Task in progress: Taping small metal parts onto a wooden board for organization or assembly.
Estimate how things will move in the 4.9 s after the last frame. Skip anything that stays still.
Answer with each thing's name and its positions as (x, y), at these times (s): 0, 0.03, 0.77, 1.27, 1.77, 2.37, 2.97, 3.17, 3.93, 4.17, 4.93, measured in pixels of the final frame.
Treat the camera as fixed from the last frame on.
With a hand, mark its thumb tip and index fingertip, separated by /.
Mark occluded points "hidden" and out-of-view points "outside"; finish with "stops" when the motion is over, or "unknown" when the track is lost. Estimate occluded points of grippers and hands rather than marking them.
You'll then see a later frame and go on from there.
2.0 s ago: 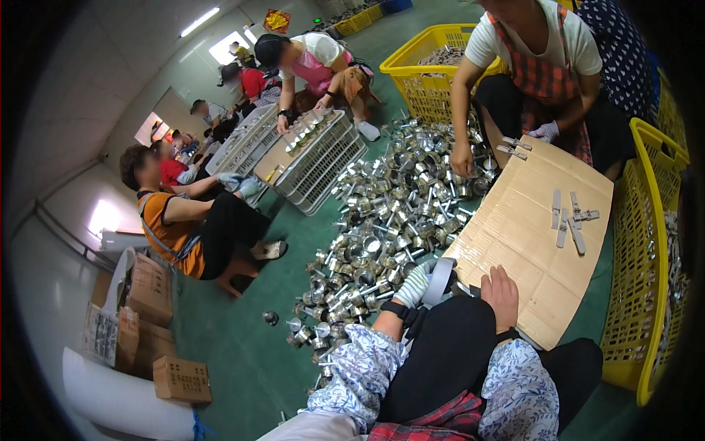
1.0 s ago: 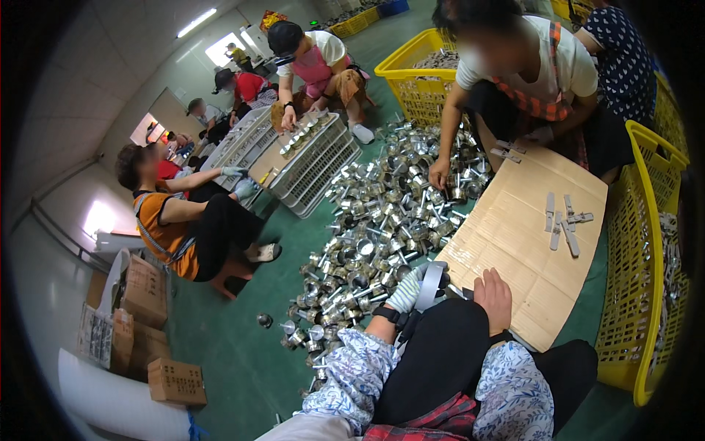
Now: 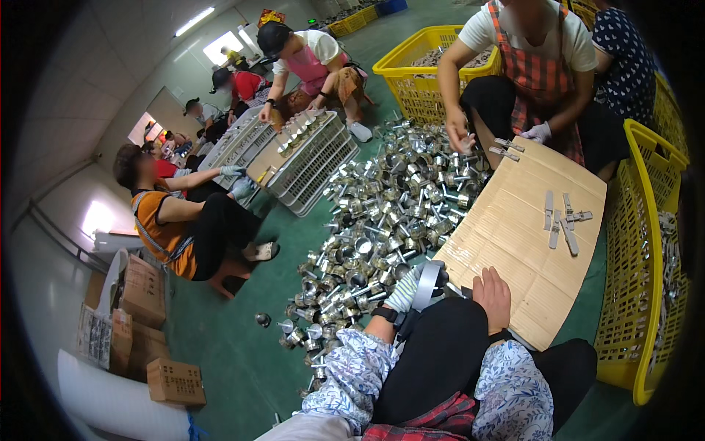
left hand: (431, 266)/(443, 263) (431, 266)/(443, 263) (431, 267)/(443, 264) (433, 270)/(443, 264) (432, 269)/(442, 265) (436, 277)/(443, 265) (434, 273)/(443, 264) (432, 269)/(442, 264) (439, 276)/(443, 264) (437, 283)/(443, 268) (432, 266)/(443, 263)

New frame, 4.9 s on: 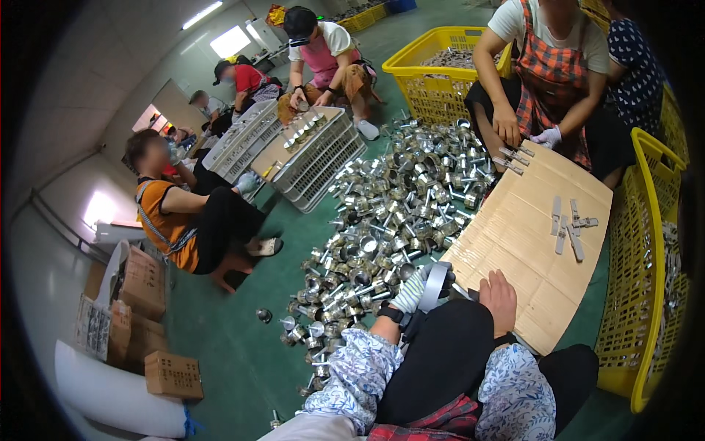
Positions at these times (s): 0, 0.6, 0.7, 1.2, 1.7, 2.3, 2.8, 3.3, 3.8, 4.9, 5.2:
left hand: (439, 267)/(450, 264) (439, 269)/(450, 264) (439, 269)/(450, 264) (438, 268)/(449, 264) (438, 269)/(450, 265) (437, 267)/(450, 264) (438, 269)/(449, 264) (438, 270)/(448, 265) (438, 272)/(448, 266) (446, 285)/(452, 267) (442, 268)/(449, 266)

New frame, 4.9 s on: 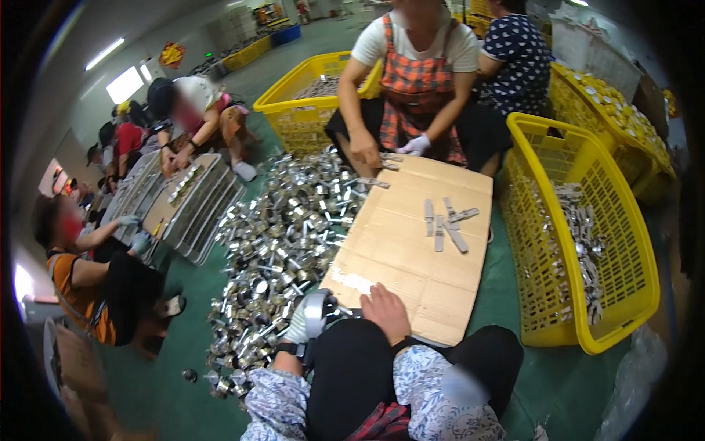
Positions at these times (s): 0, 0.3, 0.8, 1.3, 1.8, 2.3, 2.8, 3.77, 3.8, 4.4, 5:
left hand: (328, 310)/(328, 292) (319, 295)/(327, 292) (320, 294)/(327, 292) (318, 294)/(327, 292) (326, 303)/(329, 291) (321, 296)/(327, 291) (319, 295)/(326, 294) (321, 293)/(329, 294) (322, 293)/(329, 294) (320, 295)/(327, 293) (325, 298)/(330, 292)

